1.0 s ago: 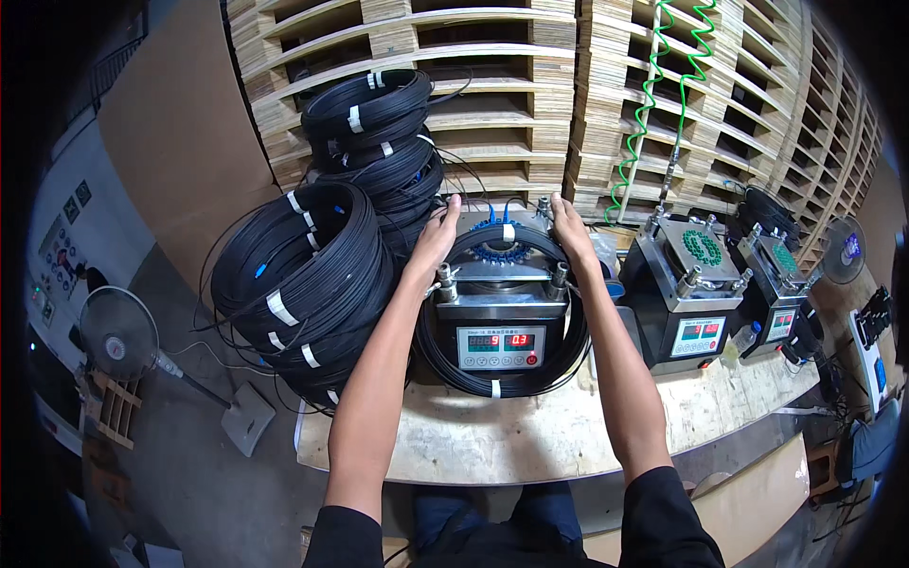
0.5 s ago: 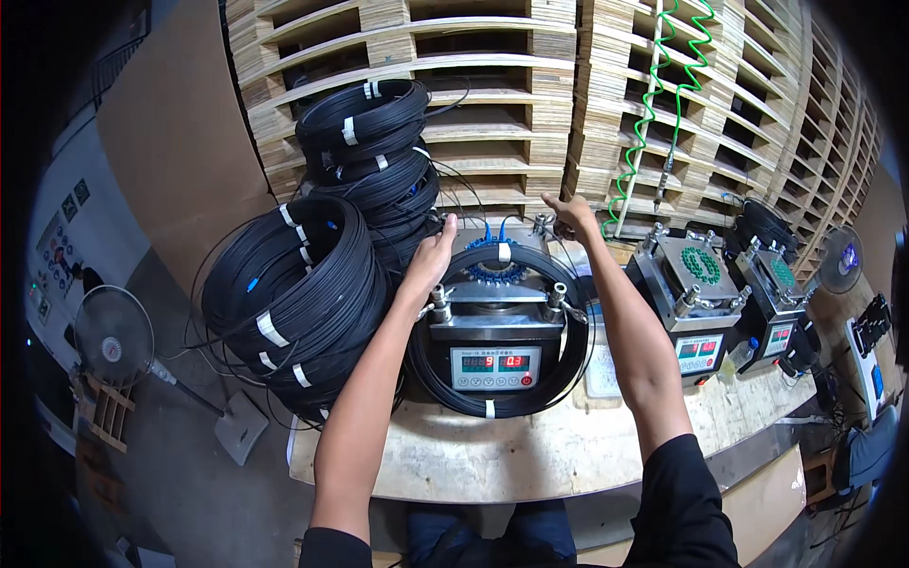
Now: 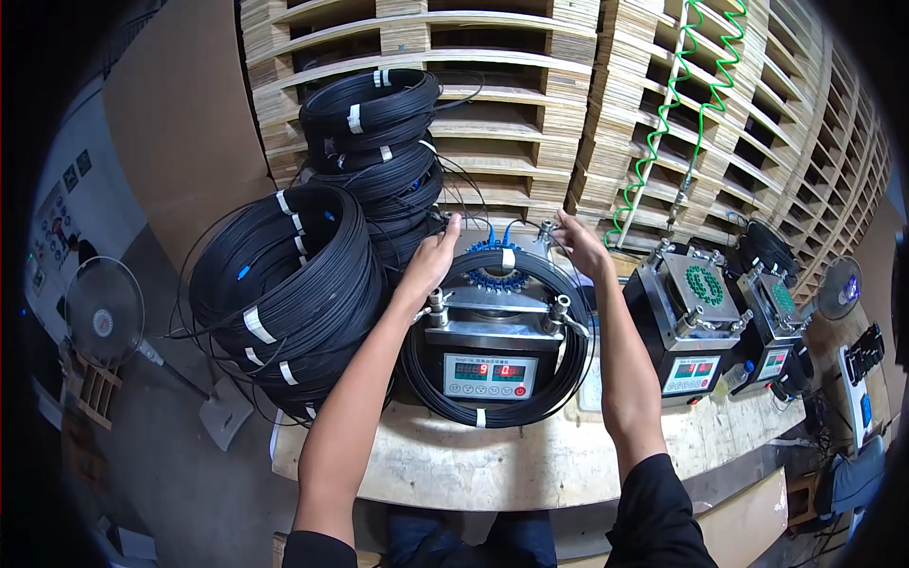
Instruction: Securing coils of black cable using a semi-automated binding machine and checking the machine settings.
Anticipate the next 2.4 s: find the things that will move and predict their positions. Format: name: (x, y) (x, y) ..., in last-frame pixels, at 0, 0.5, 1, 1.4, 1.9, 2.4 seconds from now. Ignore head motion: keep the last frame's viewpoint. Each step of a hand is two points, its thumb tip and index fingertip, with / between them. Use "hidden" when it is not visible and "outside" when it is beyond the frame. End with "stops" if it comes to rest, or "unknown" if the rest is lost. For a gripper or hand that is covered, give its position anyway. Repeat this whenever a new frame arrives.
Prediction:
left hand: (457, 216)/(454, 246) (453, 218)/(450, 246) (474, 235)/(465, 262) (440, 183)/(437, 194) (446, 206)/(446, 213) (448, 194)/(469, 223)
right hand: (559, 216)/(555, 219) (533, 220)/(552, 211) (538, 199)/(525, 217) (558, 216)/(558, 215) (552, 225)/(560, 221) (546, 225)/(557, 218)

